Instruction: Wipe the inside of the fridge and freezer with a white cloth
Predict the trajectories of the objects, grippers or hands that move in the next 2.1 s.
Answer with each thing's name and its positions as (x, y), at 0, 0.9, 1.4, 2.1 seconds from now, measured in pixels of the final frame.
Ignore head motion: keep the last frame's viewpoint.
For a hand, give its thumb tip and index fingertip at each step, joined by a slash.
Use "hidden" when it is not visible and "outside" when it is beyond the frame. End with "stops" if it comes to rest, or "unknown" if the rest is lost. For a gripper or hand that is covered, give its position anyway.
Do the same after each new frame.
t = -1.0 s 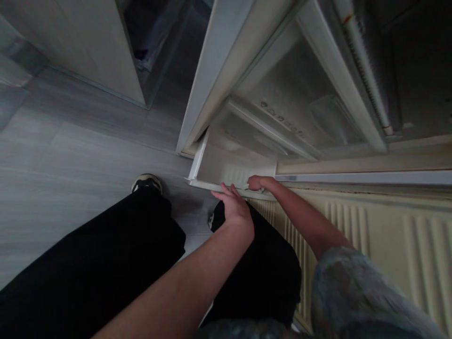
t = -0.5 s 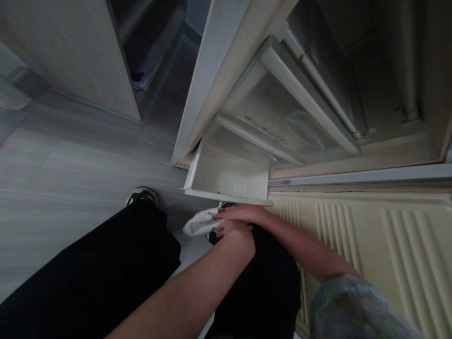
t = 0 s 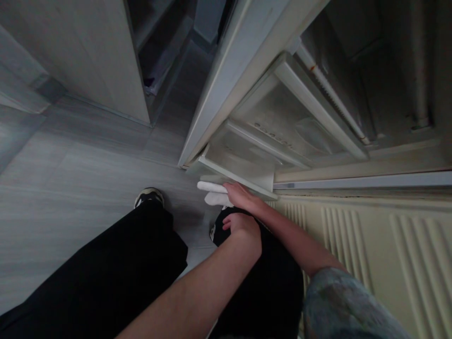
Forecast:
white cloth: (214, 193) (227, 197) (232, 177) (247, 110)
translucent plastic freezer drawer: (237, 168) (237, 166) (227, 161) (213, 154)
right hand: (231, 194)/(225, 194) (240, 193)/(236, 188) unknown

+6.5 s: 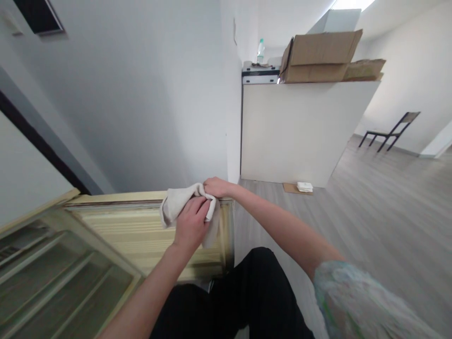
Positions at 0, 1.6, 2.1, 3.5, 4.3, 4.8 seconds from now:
white cloth: (188, 206) (123, 220) (74, 227) (188, 238) (210, 252) (192, 256)
cream ribbed freezer door: (155, 235) (171, 236) (167, 233) (160, 225) stops
left hand: (202, 210)/(208, 201) (149, 219)/(152, 214) (89, 216)/(90, 215) (207, 241)/(202, 231) (203, 247)/(204, 245) (198, 248)/(194, 244)
right hand: (200, 189)/(204, 194) (186, 196)/(203, 202) (184, 196)/(202, 202) (180, 197)/(197, 202) (181, 197)/(199, 201) (184, 198)/(201, 201)

